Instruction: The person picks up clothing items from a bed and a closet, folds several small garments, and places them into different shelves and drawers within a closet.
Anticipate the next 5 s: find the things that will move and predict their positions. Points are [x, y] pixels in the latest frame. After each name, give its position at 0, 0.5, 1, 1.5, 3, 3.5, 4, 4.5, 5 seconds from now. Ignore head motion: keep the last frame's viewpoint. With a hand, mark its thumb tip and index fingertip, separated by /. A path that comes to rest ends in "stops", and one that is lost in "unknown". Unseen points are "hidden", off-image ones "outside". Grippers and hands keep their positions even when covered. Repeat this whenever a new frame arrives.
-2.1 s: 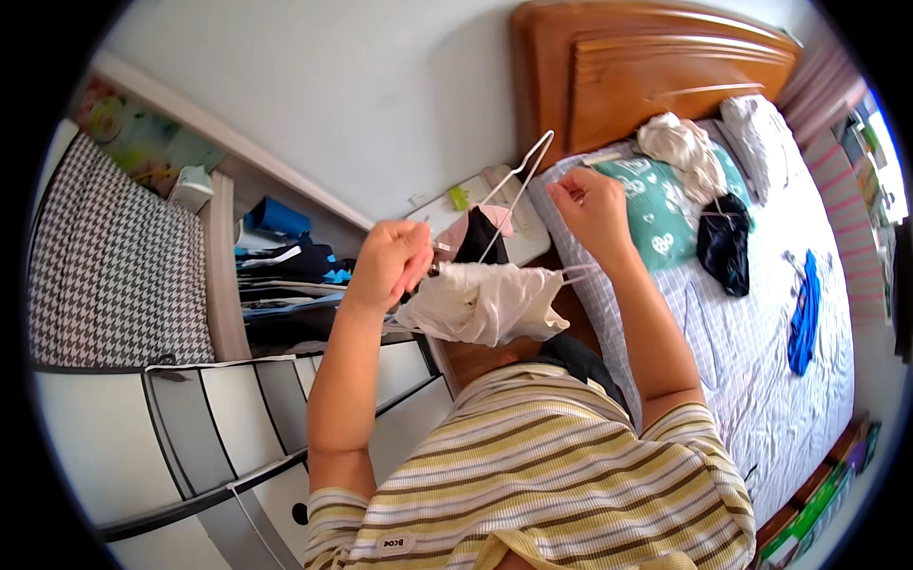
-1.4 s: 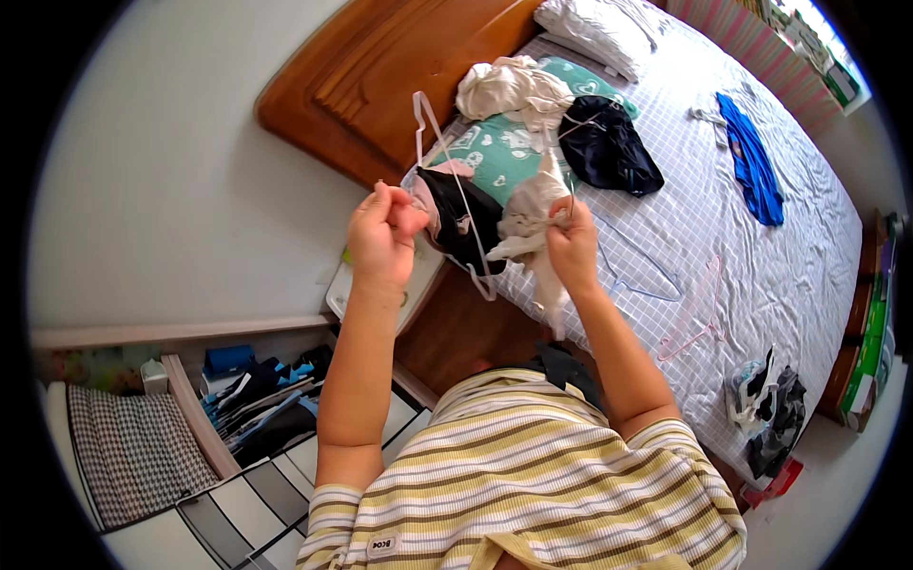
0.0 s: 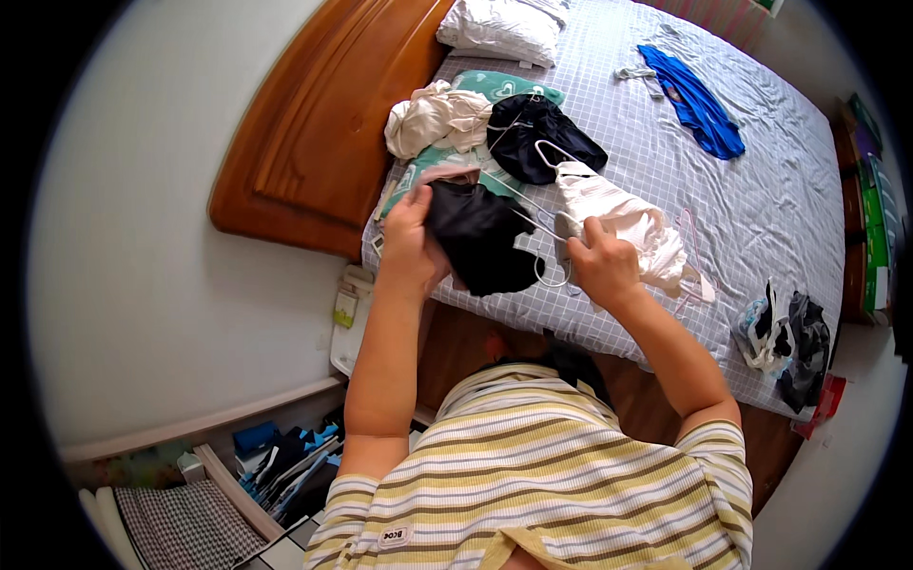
white clothes hanger: [531, 228] [583, 209] [610, 225] [623, 266] hidden [614, 230] stops
pale pink clothes hanger: [621, 214] [646, 254] [690, 274] [705, 264] [591, 238] [659, 281] [615, 264] [664, 249] [682, 235]
pink and black underwear bundle: [471, 231] [460, 222] [469, 259] [491, 257] stops
white underwear with bow: [628, 228] [616, 272] [675, 291] [686, 265] [585, 241] [581, 277] [561, 255] [558, 226] [575, 205]
pale pink underwear: hidden hidden hidden hidden hidden hidden [607, 280] [655, 256] [678, 252]
cream yellow underwear: hidden hidden hidden hidden hidden hidden hidden [612, 266] [631, 257]
ivory undergarment: hidden hidden hidden hidden hidden hidden hidden [701, 324] [715, 292]
left hand: [429, 181]/[450, 171] [425, 189]/[435, 188] [466, 218]/[456, 215] [595, 194]/[602, 206] [569, 212]/[571, 197] [579, 260]/[591, 258] [544, 219]/[554, 204] [489, 209]/[502, 204] [552, 181]/[550, 184]
right hand: [581, 250]/[584, 254] [649, 269]/[663, 271] [699, 286]/[712, 289] [717, 269]/[723, 270] [629, 256]/[626, 210] [602, 276]/[602, 256] [645, 280]/[649, 273] [698, 271]/[698, 270] [728, 259]/[728, 255]

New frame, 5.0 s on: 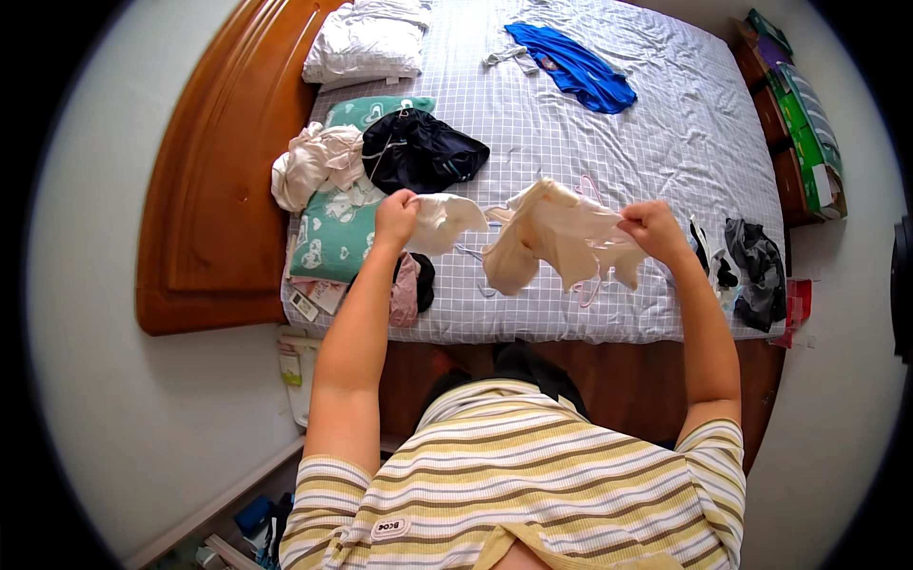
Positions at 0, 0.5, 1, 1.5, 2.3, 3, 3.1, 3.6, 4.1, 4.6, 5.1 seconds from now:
pale pink clothes hanger: [564, 217] [518, 187] [447, 249] [409, 298] [495, 279] [531, 230] [537, 228] [574, 234] [545, 219] [540, 221] [528, 218]
white underwear with bow: [445, 221] [463, 253] stops
pale pink underwear: [564, 235] [527, 191] [457, 261] [417, 310] [528, 271] [547, 255] [542, 266] [577, 278] [526, 266] [517, 255] [472, 273]
cream yellow underwear: [514, 256] [497, 193] [440, 262] [401, 321] [502, 264] [517, 283] [521, 296] [550, 275] [507, 254] [505, 265] [503, 274]
ivory undergarment: [616, 264] hidden hidden hidden hidden [516, 217] [514, 218] [538, 202] [515, 184] [523, 200] [498, 209]
left hand: [420, 203]/[420, 206] [503, 234]/[497, 222] [454, 282]/[450, 268] [430, 314]/[411, 299] [471, 280]/[463, 281] [471, 311]/[470, 306] [467, 324]/[474, 315] [496, 254]/[498, 258] [459, 258]/[440, 258] [500, 258]/[491, 258] [442, 295]/[439, 291]
right hand: [622, 226]/[621, 221] [568, 237]/[569, 236] [596, 284]/[601, 286] [585, 209]/[590, 205] [473, 231]/[479, 225] [500, 207]/[505, 197] [502, 202]/[506, 193] [528, 196]/[523, 189] [501, 176]/[496, 172] [493, 168]/[494, 161] [490, 186]/[491, 186]

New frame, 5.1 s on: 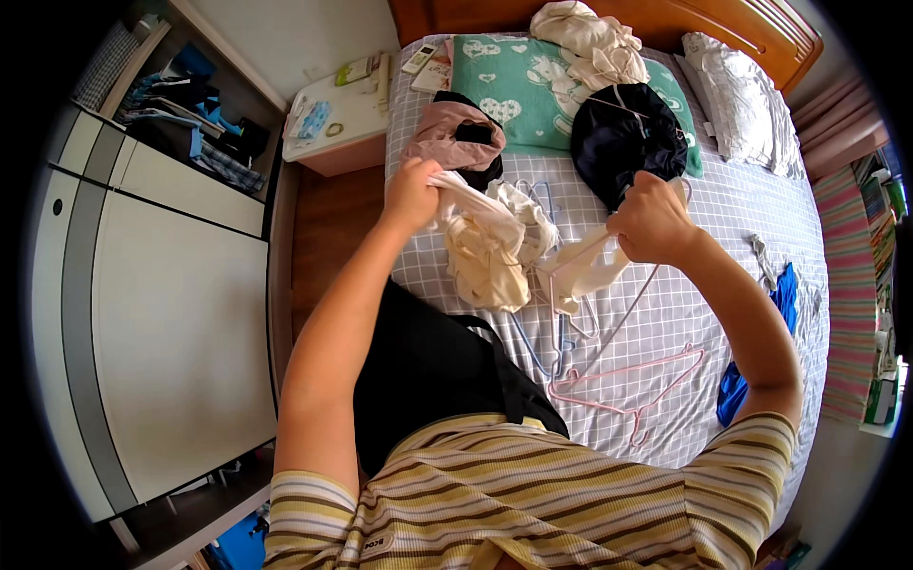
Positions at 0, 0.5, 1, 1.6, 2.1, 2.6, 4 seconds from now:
pale pink clothes hanger: [592, 292] [559, 315] [541, 310] [624, 202] [691, 310] [663, 288] [663, 288]
white underwear with bow: [528, 217] [528, 217] [528, 217] [528, 217] [528, 217] [528, 217] [382, 253]
pale pink underwear: [478, 207] [506, 263] [512, 285] [512, 285] [538, 278] [556, 307] hidden
cream yellow underwear: [485, 264] [480, 304] [487, 294] [487, 294] [521, 275] [520, 300] [508, 319]
left hand: [445, 188]/[449, 183] [464, 278]/[483, 261] [495, 227]/[504, 213] [590, 309]/[592, 299] [527, 313]/[522, 283] [527, 363]/[536, 348] [398, 222]/[405, 229]
right hand: [626, 234]/[626, 236] [578, 259]/[575, 260] [577, 232]/[579, 233] [645, 208]/[628, 227] [668, 337]/[663, 344] [558, 236]/[568, 223] [423, 274]/[411, 245]

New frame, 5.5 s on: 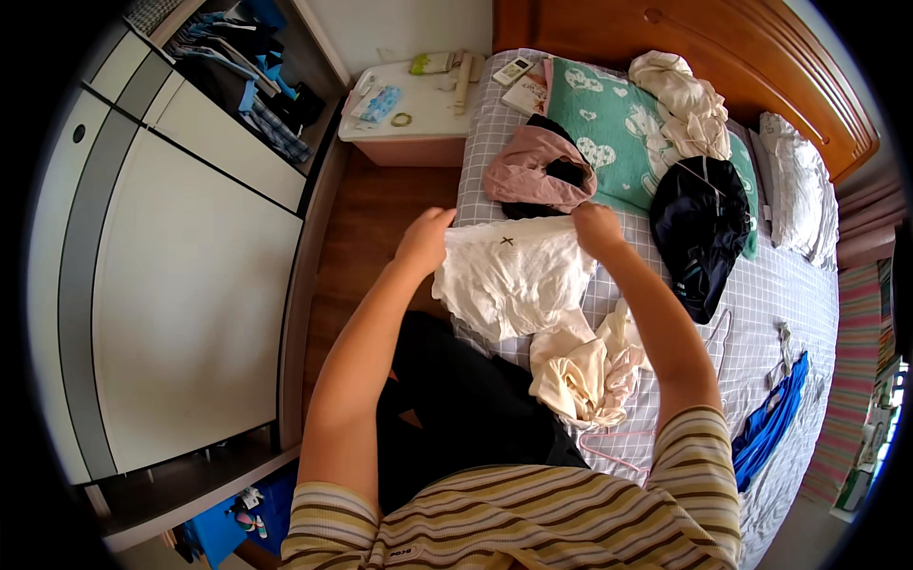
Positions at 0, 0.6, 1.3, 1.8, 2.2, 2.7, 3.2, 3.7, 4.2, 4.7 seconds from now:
white underwear with bow: [511, 274] [523, 301] [519, 299] [499, 288] [510, 286] [517, 271] [507, 262] stops
left hand: [441, 237]/[453, 214] [475, 328]/[478, 321] [512, 272]/[510, 265] [482, 274]/[492, 272] [492, 263]/[485, 243] [514, 292]/[506, 251] [497, 259]/[489, 236] [526, 313]/[524, 276] [535, 312]/[534, 305] [556, 385]/[560, 358]
right hand: [584, 223]/[580, 220] [588, 321]/[584, 316] [529, 301]/[534, 297] [521, 298]/[534, 265] [524, 304]/[532, 244] [527, 292]/[522, 260] [511, 253]/[519, 248] [577, 194]/[592, 184] [635, 230]/[638, 227] [626, 352]/[634, 343]

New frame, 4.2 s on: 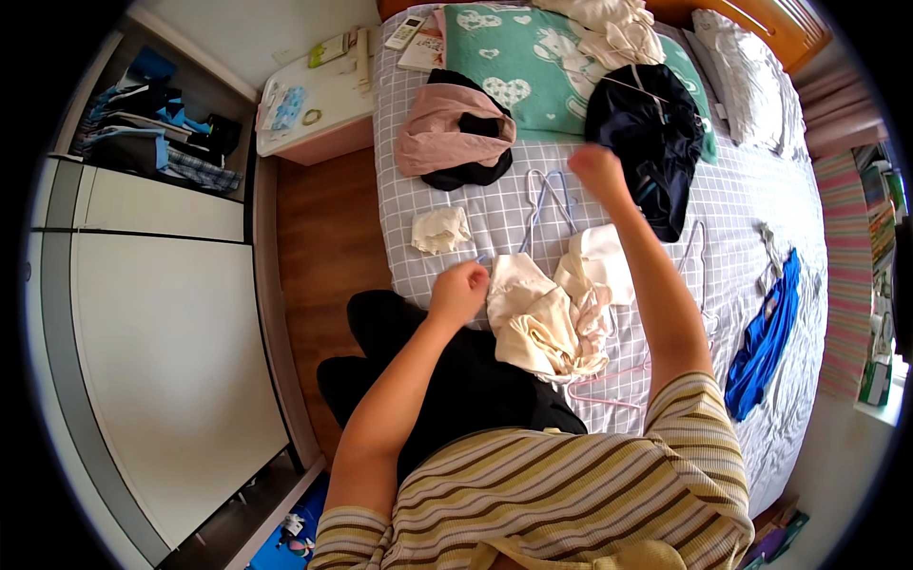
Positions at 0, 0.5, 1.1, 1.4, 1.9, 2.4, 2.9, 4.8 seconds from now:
pale pink underwear: [588, 321] [588, 321] [578, 367] [620, 361] [587, 324] [564, 318] [645, 359] [582, 358]
cream yellow underwear: [531, 321] [546, 322] [532, 383] [583, 366] [537, 366] [546, 355] [589, 416] [583, 368]
left hand: [482, 279]/[480, 271] [525, 348]/[523, 318] [528, 313]/[530, 289] [579, 347]/[585, 305] [566, 292]/[574, 286] [512, 331]/[527, 320] [498, 302]/[511, 272] [463, 390]/[475, 336]
right hand: [569, 164]/[573, 160] [593, 295]/[600, 283] [620, 319]/[621, 309] [681, 322]/[680, 312] [719, 265]/[711, 253] [614, 305]/[587, 279] [766, 367]/[746, 356] [647, 226]/[616, 222]

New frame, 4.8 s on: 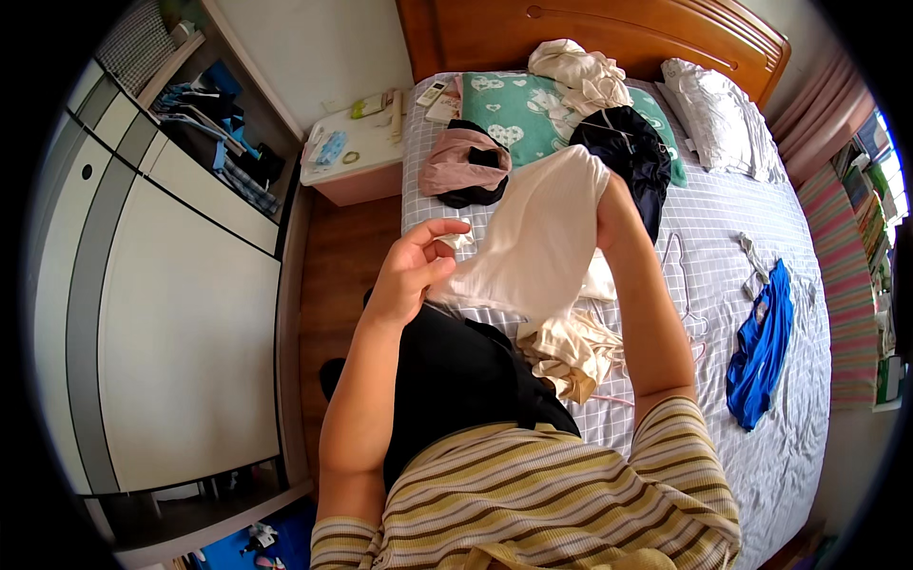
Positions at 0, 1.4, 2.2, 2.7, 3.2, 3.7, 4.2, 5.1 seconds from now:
pale pink underwear: [539, 239] [450, 271] [496, 237] [512, 264] [528, 281] [531, 279] [480, 265] [443, 215]
left hand: [450, 259]/[463, 233] [415, 265]/[413, 216] [384, 237]/[401, 227] [440, 232]/[438, 235] [485, 287]/[489, 271] [520, 291]/[518, 286] [472, 260]/[480, 265] [425, 226]/[425, 210]
right hand: [575, 158]/[556, 160] [516, 289]/[502, 248] [610, 218]/[595, 214] [570, 220]/[564, 218] [580, 301]/[580, 287] [513, 303]/[540, 271] [484, 266]/[487, 254] [456, 225]/[440, 201]

